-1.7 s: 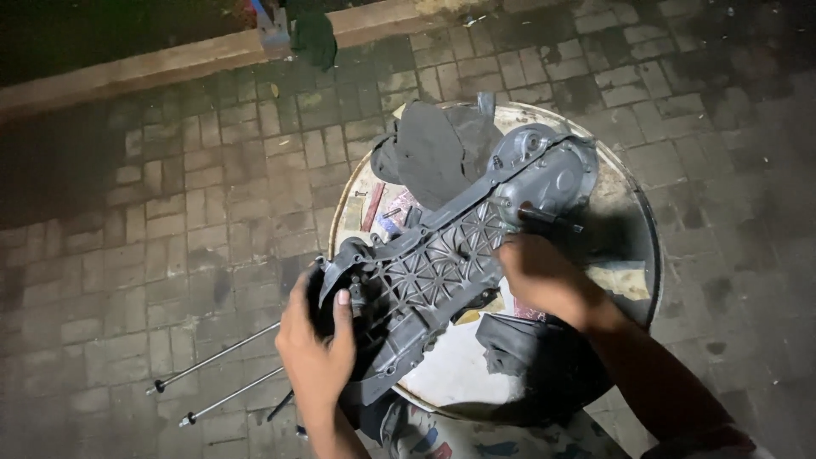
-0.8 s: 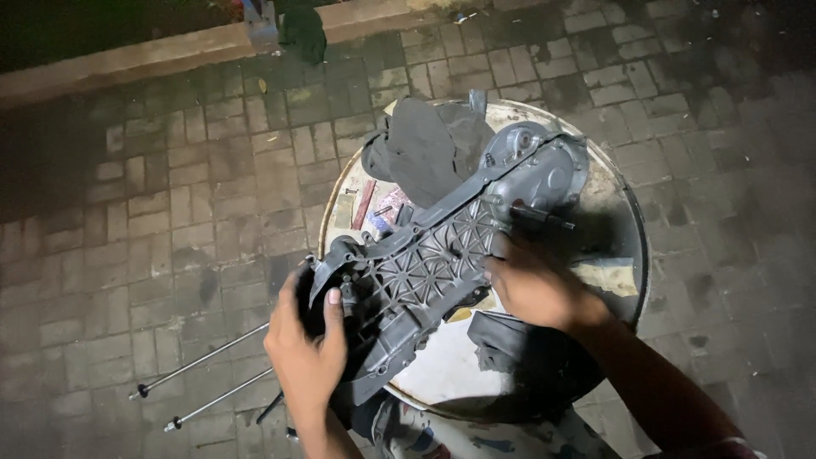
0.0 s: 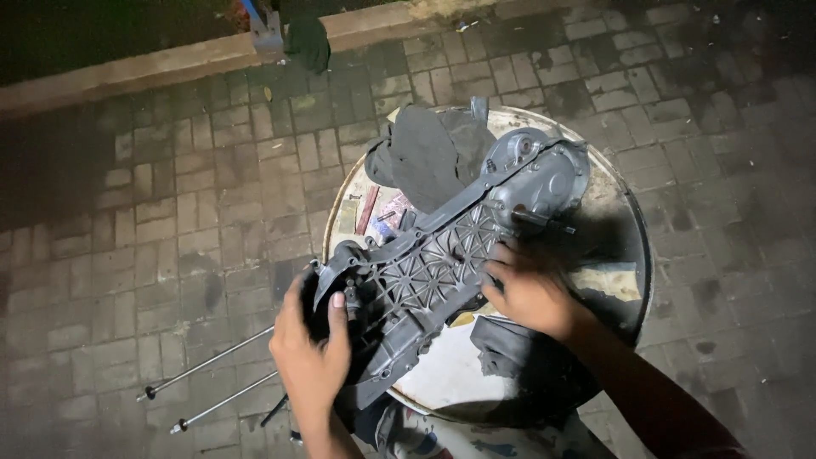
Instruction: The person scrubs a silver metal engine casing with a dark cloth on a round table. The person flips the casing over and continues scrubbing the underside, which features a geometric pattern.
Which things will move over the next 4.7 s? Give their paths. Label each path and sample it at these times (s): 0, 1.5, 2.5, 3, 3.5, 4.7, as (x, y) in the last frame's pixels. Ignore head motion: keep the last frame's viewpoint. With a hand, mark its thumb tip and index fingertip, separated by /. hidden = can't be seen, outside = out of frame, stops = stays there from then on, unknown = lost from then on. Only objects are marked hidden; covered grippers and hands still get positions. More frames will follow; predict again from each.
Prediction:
small dark scrubbing cloth: (500, 252) (497, 254) (505, 263) (501, 270) stops
right hand: (483, 282)/(491, 271) (495, 274)/(484, 277) (513, 281)/(521, 291) (497, 273)/(506, 283) (495, 273)/(485, 273) (519, 311)/(486, 269)

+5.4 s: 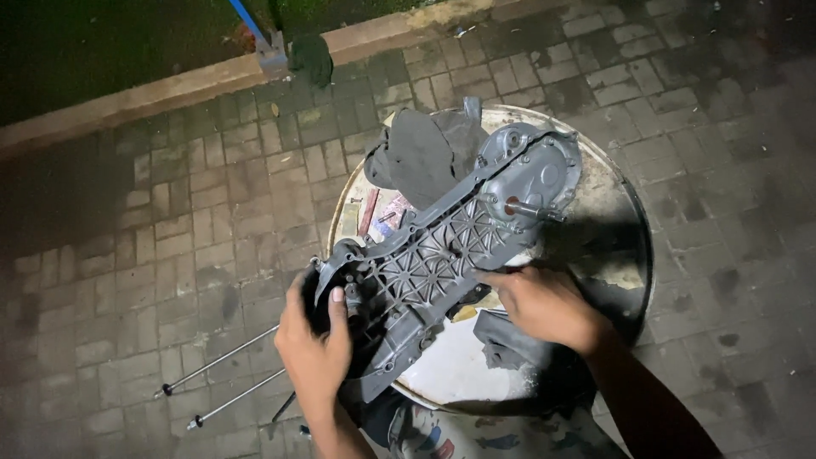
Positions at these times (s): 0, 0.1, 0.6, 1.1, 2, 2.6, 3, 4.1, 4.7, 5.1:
silver metal engine casing: (431, 258) (431, 258) (426, 258) (421, 260) stops
right hand: (504, 292)/(473, 276) (504, 288)/(477, 269) (484, 313)/(471, 280) (480, 287)/(495, 278) (467, 317)/(473, 278) (462, 320)/(467, 275) (461, 314)/(485, 287) (468, 313)/(472, 281) (471, 311)/(468, 277) (470, 314)/(464, 277)

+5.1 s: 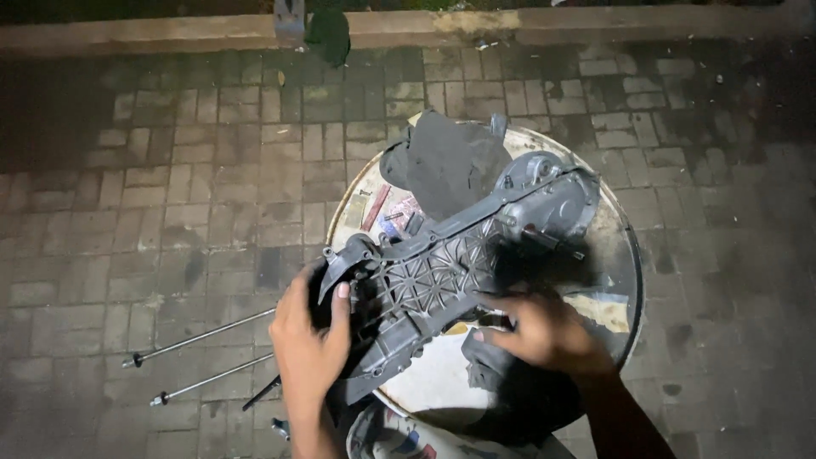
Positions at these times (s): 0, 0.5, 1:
small dark scrubbing cloth: (490, 300) (517, 307) (484, 281)
right hand: (473, 331)/(468, 292) (524, 330)/(513, 318) (469, 317)/(471, 289)

